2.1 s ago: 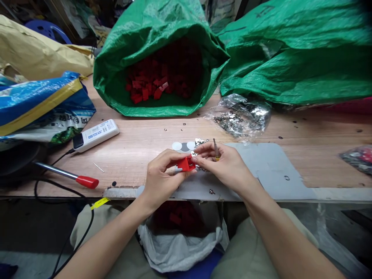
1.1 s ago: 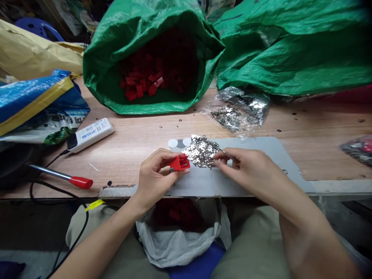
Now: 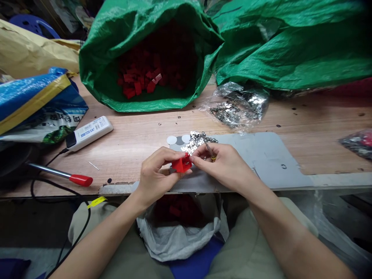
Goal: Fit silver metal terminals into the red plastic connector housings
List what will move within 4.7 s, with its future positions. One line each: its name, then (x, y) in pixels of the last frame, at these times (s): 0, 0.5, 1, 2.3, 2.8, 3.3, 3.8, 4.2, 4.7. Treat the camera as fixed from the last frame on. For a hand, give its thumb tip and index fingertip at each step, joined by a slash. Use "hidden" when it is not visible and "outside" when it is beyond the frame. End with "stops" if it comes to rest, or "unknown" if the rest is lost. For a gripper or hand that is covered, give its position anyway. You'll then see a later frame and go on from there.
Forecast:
red plastic connector housing: (182, 164) (183, 166) (183, 164) (184, 174) (184, 174) (184, 175) (184, 175) (184, 175) (169, 154)
small yellow-handled metal tool: (210, 153) (208, 154) (208, 153) (199, 174) (197, 175) (207, 178) (207, 175) (209, 178) (198, 163)
left hand: (187, 170)/(186, 157) (189, 170)/(190, 158) (189, 169)/(189, 158) (190, 181)/(190, 170) (189, 181)/(189, 170) (186, 180)/(190, 169) (188, 183)/(189, 170) (188, 182)/(189, 170) (173, 152)/(165, 142)
right hand: (192, 157)/(194, 160) (192, 159)/(193, 161) (191, 158)/(193, 160) (203, 174)/(198, 180) (201, 175)/(196, 180) (200, 175)/(199, 183) (201, 175)/(199, 182) (201, 176)/(198, 182) (199, 164)/(191, 165)

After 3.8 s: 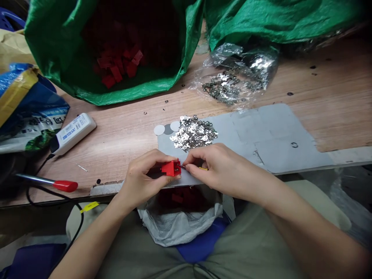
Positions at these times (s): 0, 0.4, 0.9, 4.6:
red plastic connector housing: (171, 168) (172, 168) (148, 148) hidden
small yellow-handled metal tool: (199, 166) (201, 168) (185, 154) hidden
left hand: (178, 176)/(177, 163) (178, 175)/(177, 162) (149, 145)/(144, 134) (105, 121)/(139, 120)
right hand: (191, 166)/(190, 175) (192, 167)/(188, 174) (185, 155)/(178, 156) unknown

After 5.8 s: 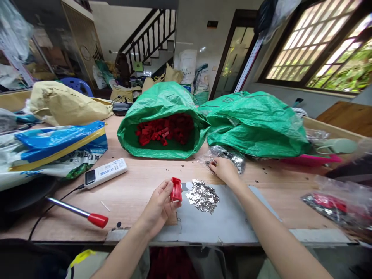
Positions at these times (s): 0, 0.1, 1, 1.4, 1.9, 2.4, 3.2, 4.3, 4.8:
red plastic connector housing: (176, 190) (174, 189) (181, 191) (180, 190) (181, 191) (183, 193) (187, 201) (180, 213) (185, 220)
small yellow-handled metal tool: hidden hidden hidden (201, 179) (198, 183) (196, 186) (203, 193) (218, 181) (203, 175)
left hand: (174, 181)/(177, 183) (170, 178)/(176, 184) (180, 187)/(184, 186) (176, 182)/(183, 187) (179, 185)/(183, 182) (183, 193)/(184, 182) (186, 201)/(190, 189) (187, 222)/(185, 211) (188, 225)/(190, 217)
right hand: (212, 164)/(211, 166) (211, 164)/(210, 165) (212, 159)/(211, 159) (191, 178)/(191, 178) (184, 181)/(186, 181) (185, 189)/(183, 185) (192, 193)/(194, 203) (206, 182)/(207, 186) (204, 180)/(204, 183)

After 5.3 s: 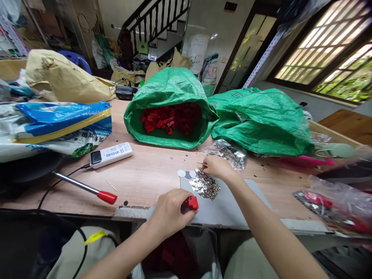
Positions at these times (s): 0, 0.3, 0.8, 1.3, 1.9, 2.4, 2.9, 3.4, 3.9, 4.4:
small yellow-handled metal tool: (203, 164) (205, 164) (205, 165) (218, 192) (207, 200) (206, 200) (205, 201) (205, 200) (209, 202) (201, 208)
left hand: (191, 208)/(194, 202) (197, 215)/(196, 192) (192, 208)/(191, 200) (191, 211)/(192, 202) (189, 209)/(189, 206) (189, 209)/(189, 206) (187, 208)/(190, 207) (191, 210)/(189, 206) (190, 211)/(191, 202) (192, 210)/(194, 201)
right hand: (207, 170)/(205, 171) (208, 170)/(208, 171) (205, 172)/(208, 173) (204, 194)/(206, 190) (193, 199)/(195, 194) (193, 199)/(193, 193) (195, 200)/(193, 194) (196, 201)/(194, 195) (203, 205)/(200, 200) (204, 209)/(202, 214)

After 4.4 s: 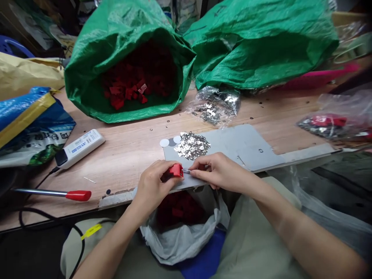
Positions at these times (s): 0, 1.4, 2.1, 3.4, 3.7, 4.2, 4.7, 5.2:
small yellow-handled metal tool: (189, 171) (198, 171) (197, 171) (195, 174) (197, 175) (185, 172) (191, 173) (199, 175)
left hand: (181, 177)/(181, 167) (182, 177)/(182, 167) (183, 176)/(183, 167) (177, 181)/(181, 178) (179, 180)/(182, 175) (179, 180)/(182, 175) (178, 180)/(184, 174) (176, 180)/(185, 169)

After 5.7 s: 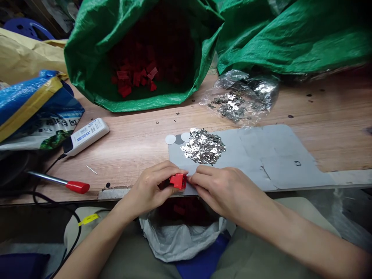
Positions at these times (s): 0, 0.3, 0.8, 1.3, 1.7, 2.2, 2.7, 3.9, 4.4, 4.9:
red plastic connector housing: (178, 181) (179, 180) (175, 177) (144, 173) (126, 182) hidden hidden hidden hidden hidden
small yellow-handled metal tool: (189, 179) (196, 179) (209, 179) (180, 192) (163, 209) hidden hidden (231, 98) (192, 132) (194, 130)
silver metal terminal: hidden hidden hidden hidden hidden hidden hidden (209, 107) (172, 138) (174, 137)
left hand: (180, 186)/(191, 174) (181, 185)/(191, 175) (180, 184)/(179, 172) (139, 159)/(148, 166) (121, 168)/(134, 173) (180, 254)/(177, 234) unknown
right hand: (198, 183)/(194, 189) (197, 185)/(195, 191) (198, 177)/(193, 178) (161, 181)/(148, 161) (143, 191)/(125, 175) (165, 125)/(173, 117) (142, 78)/(149, 78) (208, 101)/(214, 109) (170, 133)/(178, 134) (175, 131)/(187, 143)

